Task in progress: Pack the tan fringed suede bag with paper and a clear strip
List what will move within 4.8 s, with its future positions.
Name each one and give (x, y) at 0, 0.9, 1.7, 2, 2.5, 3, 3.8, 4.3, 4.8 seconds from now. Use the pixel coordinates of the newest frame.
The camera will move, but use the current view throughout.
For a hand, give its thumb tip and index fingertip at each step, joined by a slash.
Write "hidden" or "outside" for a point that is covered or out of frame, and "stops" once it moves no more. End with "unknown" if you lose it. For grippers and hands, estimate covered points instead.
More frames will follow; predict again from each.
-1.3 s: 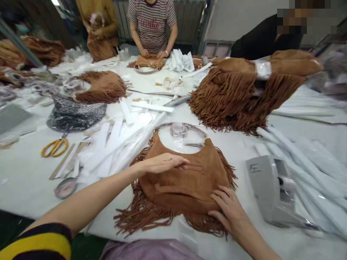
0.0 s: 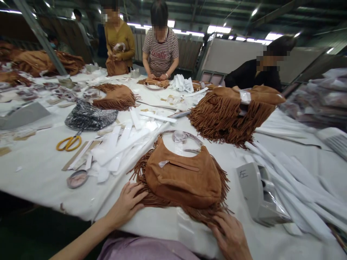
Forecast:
left hand: (142, 200)/(149, 191) (156, 179)/(151, 181) unknown
right hand: (212, 221)/(211, 216) (158, 167)/(164, 174) (178, 172)/(183, 176) (179, 172)/(185, 176) (179, 171)/(184, 175) (209, 212)/(210, 189) (219, 207)/(222, 194) (215, 201)/(217, 203) (198, 212)/(199, 196)

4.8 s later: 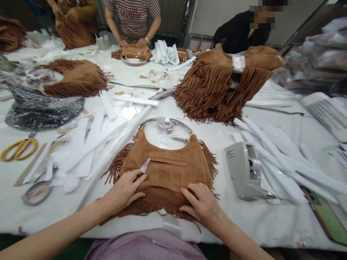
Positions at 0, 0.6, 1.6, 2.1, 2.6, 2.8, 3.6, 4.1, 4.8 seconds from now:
left hand: (144, 191)/(148, 179) (163, 213)/(160, 195) (145, 187)/(138, 188) (147, 180)/(141, 183) (140, 182)/(133, 185) (140, 179)/(134, 182) (162, 197)/(174, 190) (164, 204)/(176, 184) (150, 214)/(175, 184)
right hand: (183, 205)/(183, 189) (182, 201)/(181, 199) (185, 193)/(194, 193) (185, 183)/(192, 188) (188, 184)/(191, 186) (189, 184)/(191, 187) (185, 174)/(183, 175) (187, 175)/(184, 174) (171, 213)/(165, 211)

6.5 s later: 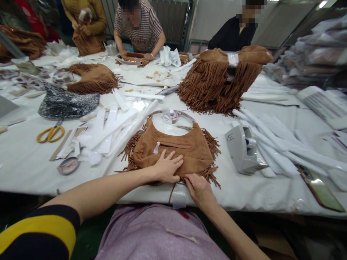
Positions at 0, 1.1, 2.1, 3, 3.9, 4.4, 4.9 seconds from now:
left hand: (179, 179)/(185, 162) (174, 176)/(184, 161) (173, 176)/(183, 162) (174, 177)/(182, 162) (168, 182)/(174, 175) (166, 181)/(176, 171) (161, 180)/(174, 171)
right hand: (187, 178)/(184, 179) (176, 177)/(180, 173) (181, 177)/(178, 175) (185, 173)/(180, 173) (188, 183)/(186, 183) (176, 196)/(175, 188) (206, 178)/(188, 169)

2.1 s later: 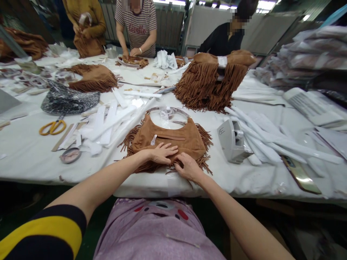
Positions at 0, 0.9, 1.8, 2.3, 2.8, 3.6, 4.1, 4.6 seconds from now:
folded white paper strip: hidden hidden hidden hidden hidden hidden (258, 135) (197, 129)
left hand: (170, 163)/(179, 151) (170, 165)/(178, 151) (165, 168)/(171, 163) (163, 168)/(172, 160) (158, 168)/(171, 159) (167, 160)/(176, 152) (168, 159)/(177, 151) (170, 154)/(171, 142)
right hand: (177, 164)/(175, 162) (181, 160)/(176, 161) (183, 168)/(181, 169) (172, 179)/(171, 172) (200, 166)/(183, 157) (262, 142)/(256, 137) (259, 149)/(260, 151) (217, 142)/(217, 139)

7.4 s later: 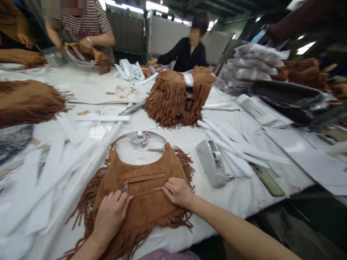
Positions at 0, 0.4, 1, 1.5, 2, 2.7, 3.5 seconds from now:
tan fringed suede bag: (141, 194) (139, 191) (143, 192) (141, 185) (144, 187) stops
folded white paper strip: (149, 191) (153, 192) (150, 191) (143, 194) (142, 193) (143, 195) (144, 197)
clear plastic strip: hidden hidden hidden (141, 152) (146, 140) (147, 184) (148, 185)
left hand: (130, 197)/(125, 201) (128, 202)/(127, 203) (134, 202)/(146, 193) (147, 207)/(155, 194) (145, 206)/(154, 193) (145, 208)/(151, 199) (147, 210)/(153, 195)
right hand: (163, 189)/(167, 191) (162, 194)/(163, 190) (164, 193)/(165, 189) (143, 150)/(145, 147) (143, 144)/(148, 146) (149, 190)/(144, 189) (152, 210)/(146, 207)

